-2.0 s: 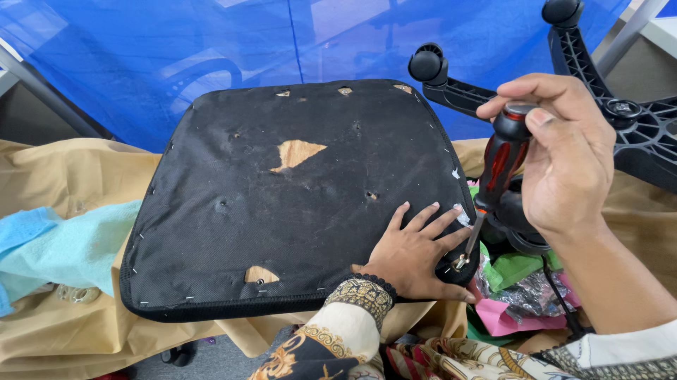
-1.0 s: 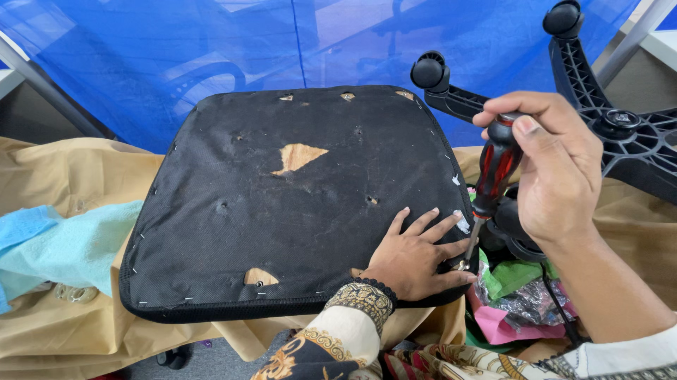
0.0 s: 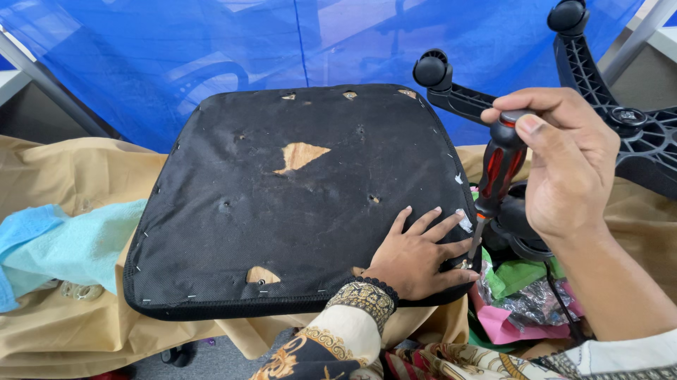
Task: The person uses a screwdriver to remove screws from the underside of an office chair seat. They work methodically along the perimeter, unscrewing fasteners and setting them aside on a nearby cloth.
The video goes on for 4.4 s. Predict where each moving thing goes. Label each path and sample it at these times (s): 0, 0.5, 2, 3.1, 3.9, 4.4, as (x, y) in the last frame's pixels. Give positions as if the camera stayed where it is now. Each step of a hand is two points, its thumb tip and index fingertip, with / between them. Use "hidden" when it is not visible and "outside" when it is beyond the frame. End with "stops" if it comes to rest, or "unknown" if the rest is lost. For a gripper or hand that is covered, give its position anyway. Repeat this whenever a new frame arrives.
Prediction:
red and black screwdriver: (496, 179) (483, 182) (494, 180) (452, 178) (440, 179) (468, 188)
left hand: (474, 280)/(471, 243) (475, 280)/(477, 242) (476, 281)/(477, 246) (472, 276)/(467, 259) (470, 273)/(467, 251) (449, 252)/(455, 231)
right hand: (526, 123)/(509, 105) (493, 122)/(492, 88) (532, 137)/(504, 104) (450, 183)/(451, 165) (435, 152)/(446, 146) (479, 135)/(492, 136)

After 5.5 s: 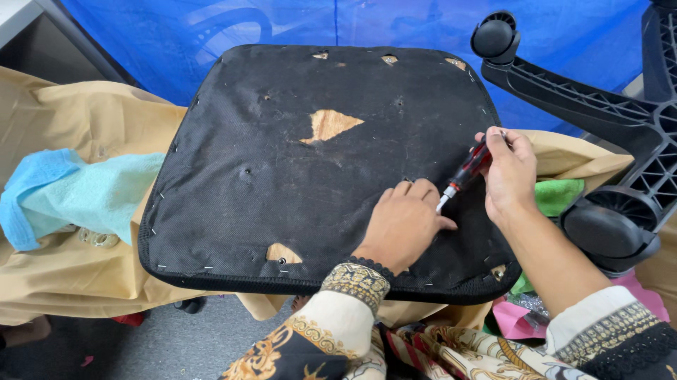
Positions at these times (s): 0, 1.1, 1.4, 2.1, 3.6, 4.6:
red and black screwdriver: (467, 172) (325, 83) (287, 58) (272, 63) (272, 87) (361, 47)
black office chair seat: (330, 165) (330, 165) (330, 165) (330, 165) (330, 165) (336, 119)
left hand: (455, 226)/(434, 203) (306, 113)/(306, 123) (266, 86)/(278, 107) (251, 94)/(262, 107) (261, 106)/(270, 121) (272, 104)/(275, 90)
right hand: (494, 131)/(492, 131) (309, 128)/(307, 125) (281, 100)/(283, 112) (269, 101)/(269, 103) (290, 119)/(290, 121) (321, 46)/(334, 50)

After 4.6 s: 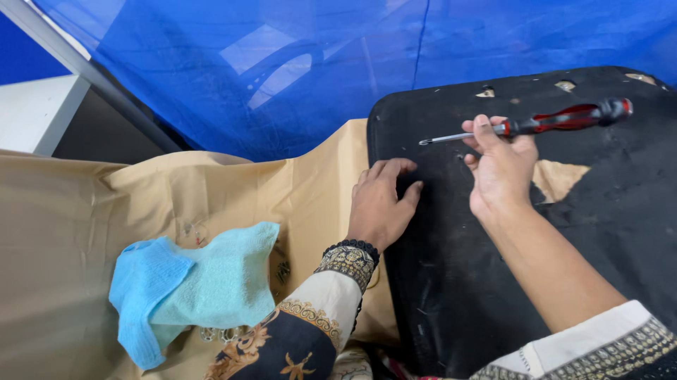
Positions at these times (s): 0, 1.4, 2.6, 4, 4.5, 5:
red and black screwdriver: (545, 123) (623, 173) (638, 173) (624, 180) outside (660, 204)
black office chair seat: (534, 216) (491, 226) (462, 221) (447, 220) (463, 216) (454, 217)
left hand: (418, 187)/(412, 168) (362, 169)/(319, 175) (334, 147)/(293, 170) (320, 173)/(278, 194) (343, 126)/(300, 139) (339, 150)/(298, 131)
right hand: (479, 118)/(492, 120) (590, 176)/(615, 197) (608, 186)/(627, 204) (602, 193)/(613, 213) (655, 237)/(663, 260) (628, 221)/(633, 227)

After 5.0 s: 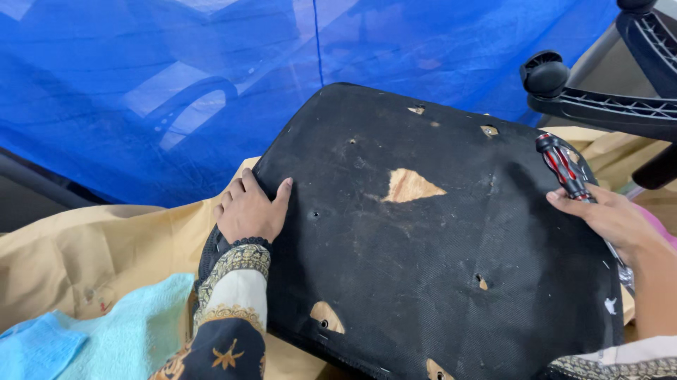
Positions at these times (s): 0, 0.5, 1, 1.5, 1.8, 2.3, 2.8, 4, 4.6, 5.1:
red and black screwdriver: (570, 179) (492, 139) (469, 125) (470, 108) (476, 113) (500, 130) (490, 123) (530, 167) (541, 165) (561, 150)
left hand: (288, 181)/(242, 169) (279, 217)/(226, 210) (255, 245)/(185, 280) (272, 271)/(227, 298) (257, 257)/(212, 278) (257, 209)/(199, 214) (312, 249)/(240, 259) (271, 208)/(249, 230) (354, 195)/(331, 167) (522, 236)/(521, 202)
right hand: (550, 198)/(555, 202) (486, 160)/(491, 141) (466, 143)/(474, 122) (469, 128)/(471, 118) (472, 130)/(474, 122) (495, 147)/(501, 154) (480, 137)/(485, 150) (525, 179)/(514, 179) (527, 179)/(533, 190) (545, 160)/(546, 170)

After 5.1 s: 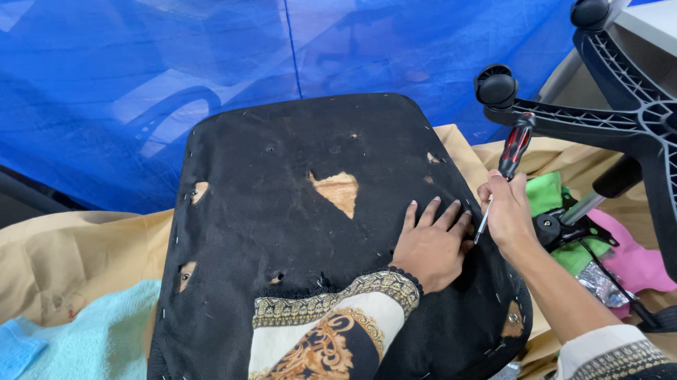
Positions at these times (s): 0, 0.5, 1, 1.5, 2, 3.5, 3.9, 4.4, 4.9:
red and black screwdriver: (510, 160) (538, 137) (518, 146) (507, 153) (516, 160) (510, 155) (492, 162) (498, 159) (511, 161)
left hand: (465, 247)/(468, 212) (483, 225)/(470, 192) (465, 228)/(460, 215) stops
right hand: (494, 170)/(497, 180) (495, 161)/(522, 154) (476, 170)/(501, 161) (468, 182)/(488, 163) (514, 126)/(535, 109) (531, 99)/(520, 106) (511, 110)/(488, 121) (518, 110)/(501, 115) (548, 120)/(517, 111)

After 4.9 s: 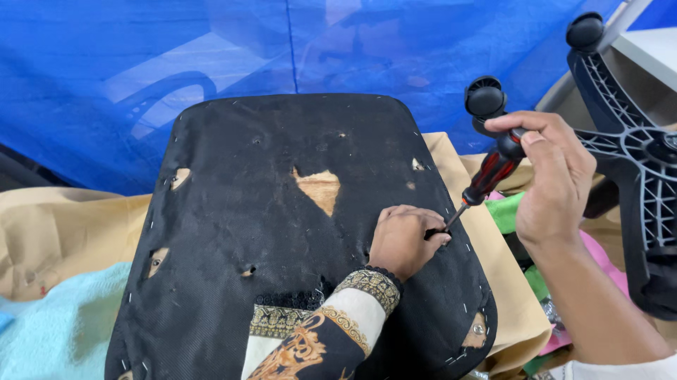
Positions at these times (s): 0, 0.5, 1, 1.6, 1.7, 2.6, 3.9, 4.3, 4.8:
right hand: (529, 136)/(500, 124) (506, 128)/(499, 117) (516, 125)/(501, 120) (486, 132)/(485, 121) (500, 127)/(492, 107) (494, 122)/(488, 114) (495, 117)/(488, 113) (510, 122)/(478, 119) (517, 118)/(481, 115)

